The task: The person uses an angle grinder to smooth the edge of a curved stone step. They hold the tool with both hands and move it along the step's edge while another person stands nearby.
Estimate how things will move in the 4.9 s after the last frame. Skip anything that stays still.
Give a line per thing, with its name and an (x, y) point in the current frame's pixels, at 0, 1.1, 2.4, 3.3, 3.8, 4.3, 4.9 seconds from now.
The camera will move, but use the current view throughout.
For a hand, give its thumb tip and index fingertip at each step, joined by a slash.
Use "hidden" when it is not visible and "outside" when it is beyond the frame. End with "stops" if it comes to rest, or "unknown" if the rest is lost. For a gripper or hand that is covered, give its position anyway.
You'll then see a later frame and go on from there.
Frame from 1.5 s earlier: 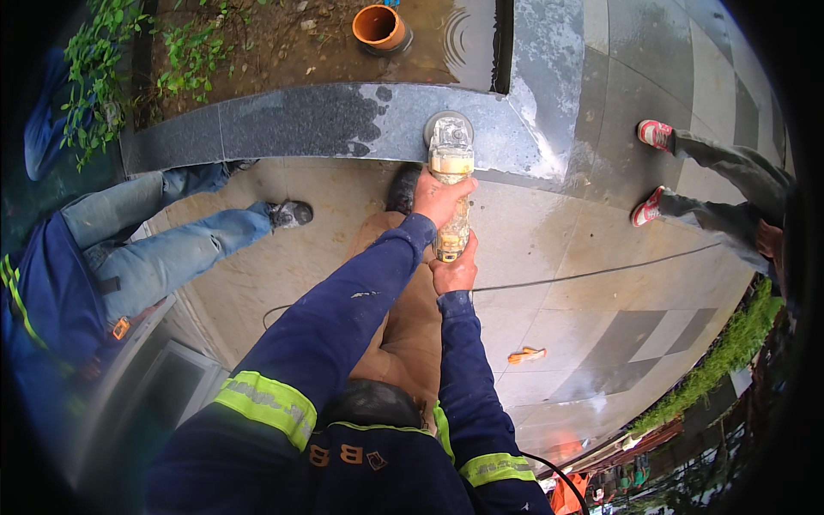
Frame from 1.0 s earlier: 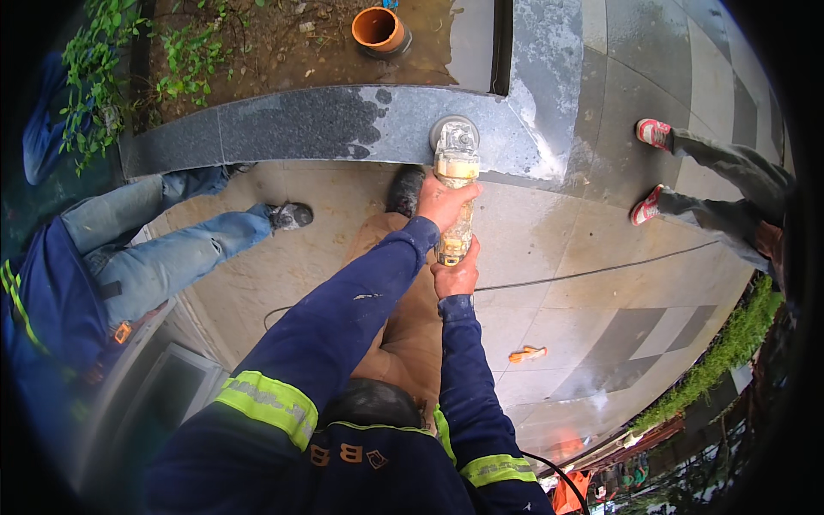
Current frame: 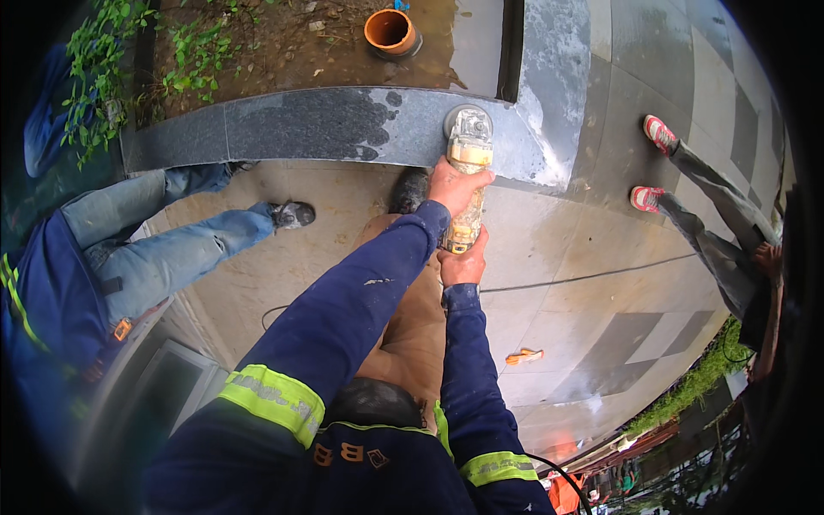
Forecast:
dusty yellow angle grinder: (469, 167) (480, 189) (498, 217) (486, 210) (496, 202) (499, 190) (509, 185)
left hand: (488, 177)/(469, 164) (497, 198)/(475, 182) (512, 225)/(494, 210) (506, 223)/(486, 208) (513, 212)/(497, 199) (520, 203)/(497, 186) (527, 197)/(503, 180)
right hand: (444, 251)/(479, 224) (452, 267)/(485, 241) (467, 288)/(500, 263) (461, 286)/(494, 260) (469, 279)/(502, 254) (472, 269)/(505, 243) (475, 263)/(510, 238)

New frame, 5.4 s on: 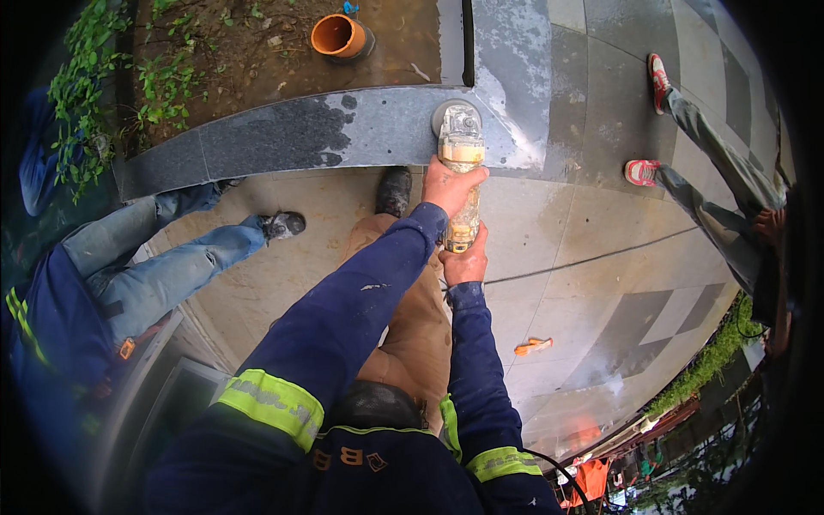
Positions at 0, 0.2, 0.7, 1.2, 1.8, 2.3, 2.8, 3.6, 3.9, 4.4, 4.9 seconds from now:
dusty yellow angle grinder: (461, 165) (469, 172) (464, 158) (455, 154) (463, 153) (463, 161) (468, 166) (440, 154) (436, 163) (436, 163) (433, 180)
left hand: (484, 174)/(461, 160) (489, 179)/(466, 166) (486, 164)/(462, 151) (480, 160)/(460, 150) (482, 158)/(468, 149) (485, 166)/(459, 155) (489, 170)/(465, 160) (461, 158)/(448, 148) (462, 166)/(445, 156) (460, 166)/(447, 156) (456, 182)/(442, 172)
right hand: (444, 252)/(477, 222) (449, 256)/(483, 226) (448, 242)/(481, 213) (444, 243)/(476, 211) (449, 241)/(482, 208) (448, 249)/(482, 216) (450, 252)/(484, 220) (432, 241)/(465, 207) (432, 248)/(465, 214) (432, 247)/(466, 214) (432, 265)/(463, 229)

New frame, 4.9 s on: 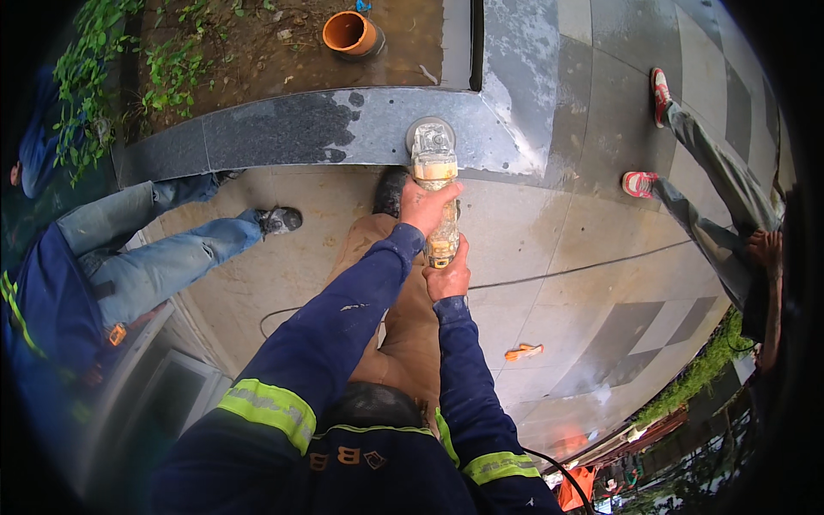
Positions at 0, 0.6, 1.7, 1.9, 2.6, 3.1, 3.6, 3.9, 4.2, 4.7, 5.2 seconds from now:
dusty yellow angle grinder: (435, 182) (462, 178) (452, 193) (448, 179) (461, 164) (463, 162) (435, 195) (460, 188) (457, 211) (461, 213) (466, 214)
left hand: (458, 184)/(444, 174) (483, 183)/(462, 169) (475, 197)/(458, 186) (471, 185)/(457, 173) (488, 172)/(466, 159) (488, 169)/(468, 158) (457, 201)/(444, 189) (481, 196)/(462, 184) (477, 220)/(458, 206) (480, 221)/(459, 206) (483, 223)/(466, 210)
right hand: (429, 266)/(462, 231) (443, 259)/(476, 229) (439, 272)/(470, 242) (435, 261)/(468, 230) (445, 249)/(478, 219) (446, 246)/(480, 215) (430, 277)/(459, 244) (443, 270)/(474, 240) (440, 288)/(472, 259) (441, 287)/(473, 258) (446, 288)/(479, 260)

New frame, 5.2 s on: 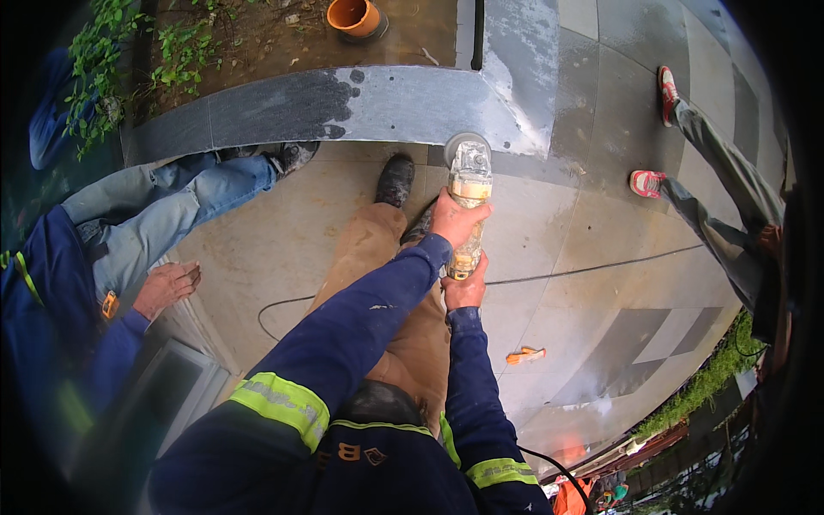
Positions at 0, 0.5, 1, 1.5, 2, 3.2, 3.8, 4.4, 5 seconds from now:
dusty yellow angle grinder: (469, 198) (486, 229) (468, 213) (429, 156) (430, 152) (430, 160) (426, 148) (431, 143) (432, 155)
left hand: (485, 207)/(469, 194) (502, 242)/(479, 222) (486, 224)/(464, 204) (449, 162)/(436, 153) (449, 157)/(433, 147) (447, 162)/(430, 153) (446, 151)/(426, 142) (448, 147)/(426, 139) (450, 154)/(430, 147)
right hand: (446, 276)/(481, 248) (454, 304)/(494, 279) (444, 297)/(481, 265) (422, 249)/(455, 213) (421, 243)/(453, 209) (418, 244)/(451, 211) (416, 235)/(449, 201) (413, 231)/(448, 199) (416, 239)/(450, 207)

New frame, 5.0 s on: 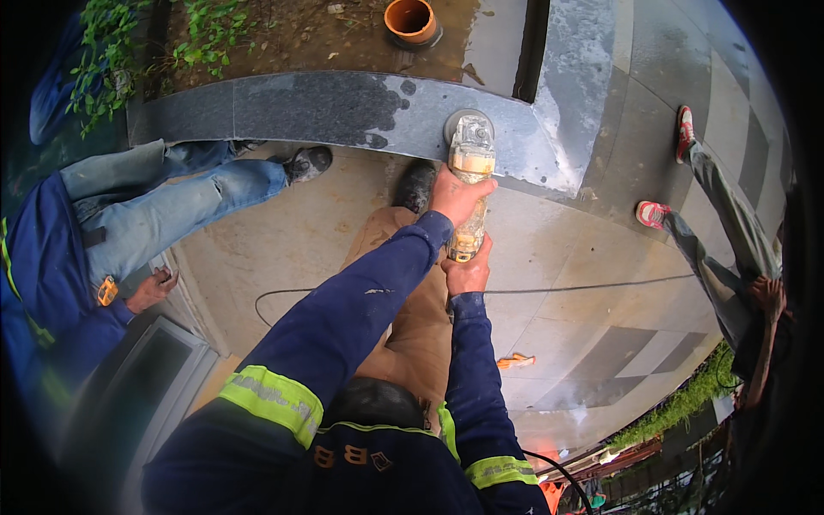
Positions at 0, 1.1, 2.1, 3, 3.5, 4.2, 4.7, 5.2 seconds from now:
dusty yellow angle grinder: (470, 176) (462, 176) (473, 185) (477, 164) (470, 167) (479, 168) (469, 156) (467, 175)
left hand: (491, 181)/(469, 168) (485, 181)/(463, 167) (493, 192)/(471, 175) (498, 174)/(472, 158) (491, 177)/(469, 163) (499, 179)/(472, 163) (487, 163)/(471, 151) (489, 182)/(470, 170)

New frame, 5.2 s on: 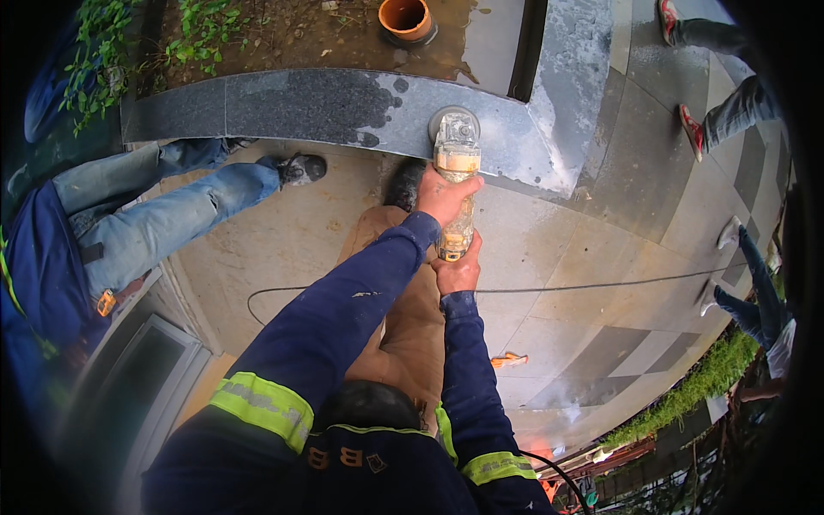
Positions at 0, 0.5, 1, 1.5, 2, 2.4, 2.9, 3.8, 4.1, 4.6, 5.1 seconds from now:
dusty yellow angle grinder: (457, 174) (472, 188) (462, 174) (464, 172) (466, 166) (444, 178) (461, 189) (453, 152) (436, 151) (473, 190) (484, 170)
left hand: (480, 181)/(461, 169) (492, 195)/(466, 179) (487, 180)/(464, 165) (485, 179)/(465, 164) (485, 174)/(466, 163) (467, 185)/(454, 173) (483, 194)/(466, 180) (472, 156)/(462, 149) (462, 156)/(453, 150) (492, 198)/(470, 180) (501, 179)/(484, 167)
right hand: (436, 257)/(472, 227) (447, 268)/(481, 240) (442, 255)/(477, 226) (444, 256)/(478, 226) (444, 251)/(478, 222) (433, 262)/(466, 230) (444, 267)/(476, 237) (439, 240)/(473, 207) (432, 240)/(463, 206) (449, 270)/(483, 240) (459, 254)/(493, 226)

